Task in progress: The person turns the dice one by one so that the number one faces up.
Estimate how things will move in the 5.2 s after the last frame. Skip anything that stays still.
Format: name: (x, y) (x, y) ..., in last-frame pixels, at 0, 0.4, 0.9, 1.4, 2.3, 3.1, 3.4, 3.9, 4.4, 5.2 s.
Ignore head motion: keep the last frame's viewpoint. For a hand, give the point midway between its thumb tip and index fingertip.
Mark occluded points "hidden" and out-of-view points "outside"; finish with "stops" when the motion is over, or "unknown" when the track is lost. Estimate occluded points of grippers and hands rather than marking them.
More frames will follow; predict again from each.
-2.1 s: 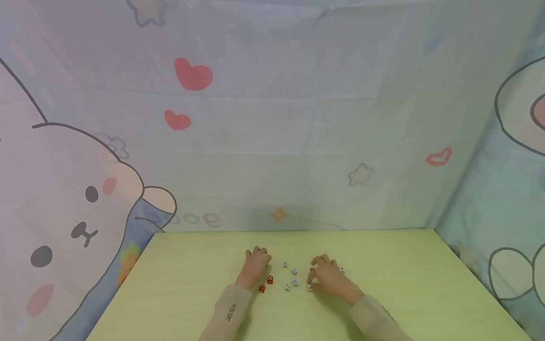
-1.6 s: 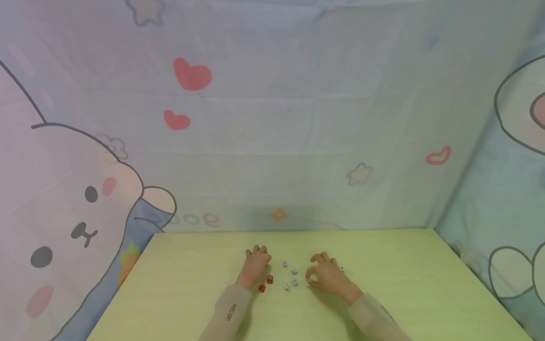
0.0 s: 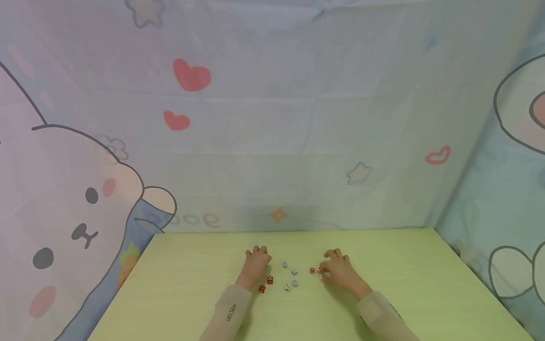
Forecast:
small white die: (295, 283) (295, 283) (295, 283) (295, 283) (296, 283) (303, 285) (302, 284) (305, 283) (317, 278) (320, 274)
right hand: (316, 269) (318, 268) (319, 269) (320, 268) (291, 275) (299, 278) (299, 275) (302, 276) (312, 270) (310, 266)

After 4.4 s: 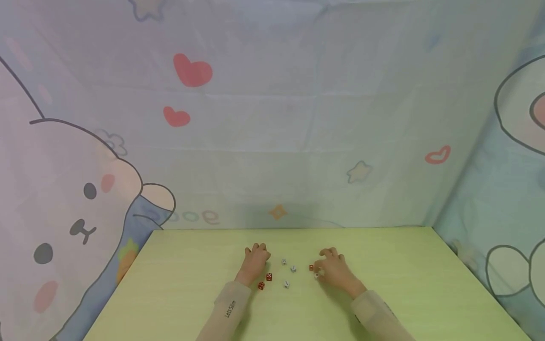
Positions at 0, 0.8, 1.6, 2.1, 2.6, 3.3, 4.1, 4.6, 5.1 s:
small white die: (284, 261) (284, 261) (284, 262) (285, 262) (287, 267) (296, 271) (314, 274) stops
right hand: (311, 268) (309, 263) (282, 254) (282, 259) (284, 262) (293, 267) (308, 268) (312, 266) (330, 266)

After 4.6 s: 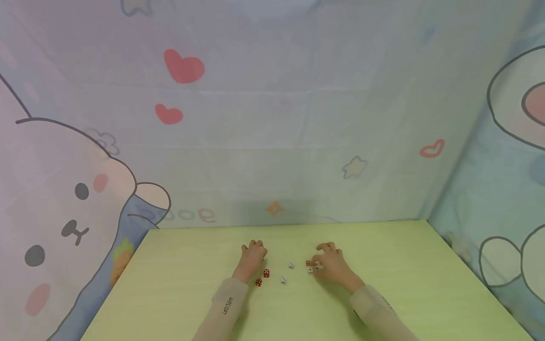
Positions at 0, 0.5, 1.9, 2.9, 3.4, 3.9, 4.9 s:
blue die: hidden hidden (262, 259) (260, 259) (261, 258) (284, 253) (303, 262)
left hand: (261, 253) (261, 253) (260, 255) (259, 254) (259, 253) (283, 250) (298, 256)
right hand: (308, 263) (326, 262) (333, 263) stops

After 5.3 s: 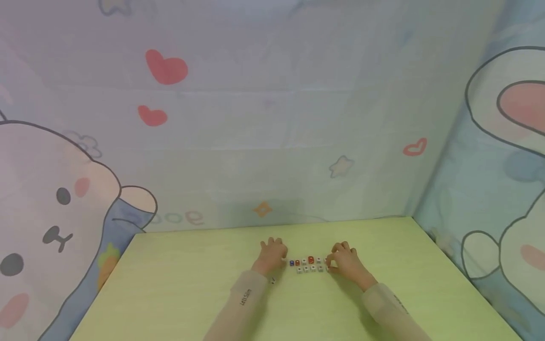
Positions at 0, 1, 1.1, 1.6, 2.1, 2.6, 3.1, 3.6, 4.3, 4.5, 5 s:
small white die: hidden (279, 265) (279, 265) (282, 271) (284, 269) (286, 270) (285, 269) (282, 267) (287, 267) (290, 268) (294, 268)

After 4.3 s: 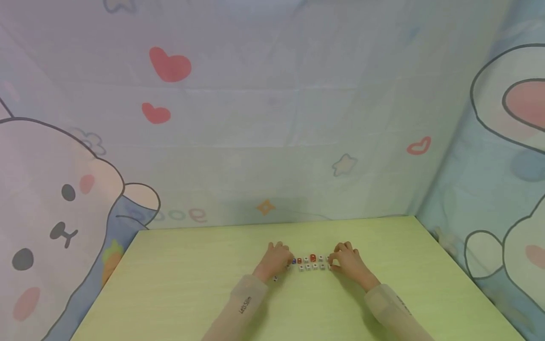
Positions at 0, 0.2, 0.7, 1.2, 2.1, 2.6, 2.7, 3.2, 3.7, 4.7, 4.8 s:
small white die: (275, 278) (275, 278) (275, 278) (275, 278) (276, 277) (277, 274) (278, 274) (280, 272) (286, 262) stops
left hand: (286, 260) (289, 259) (293, 260) (283, 260) (274, 271) (275, 267) (275, 266) (277, 267) (283, 258) (270, 251) (265, 256)

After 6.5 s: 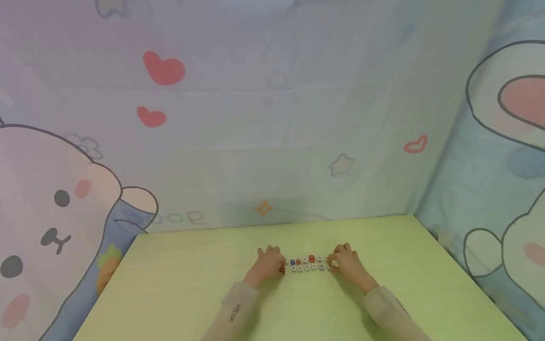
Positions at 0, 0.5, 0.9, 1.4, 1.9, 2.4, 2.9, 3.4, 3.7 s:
red die with white pips: hidden hidden hidden (249, 283) (252, 283) (261, 279) (263, 275) (274, 265) (277, 262)
left hand: (279, 266) (283, 264) (282, 262) (249, 275) (252, 278) (261, 272) (263, 269) (273, 260) (275, 258)

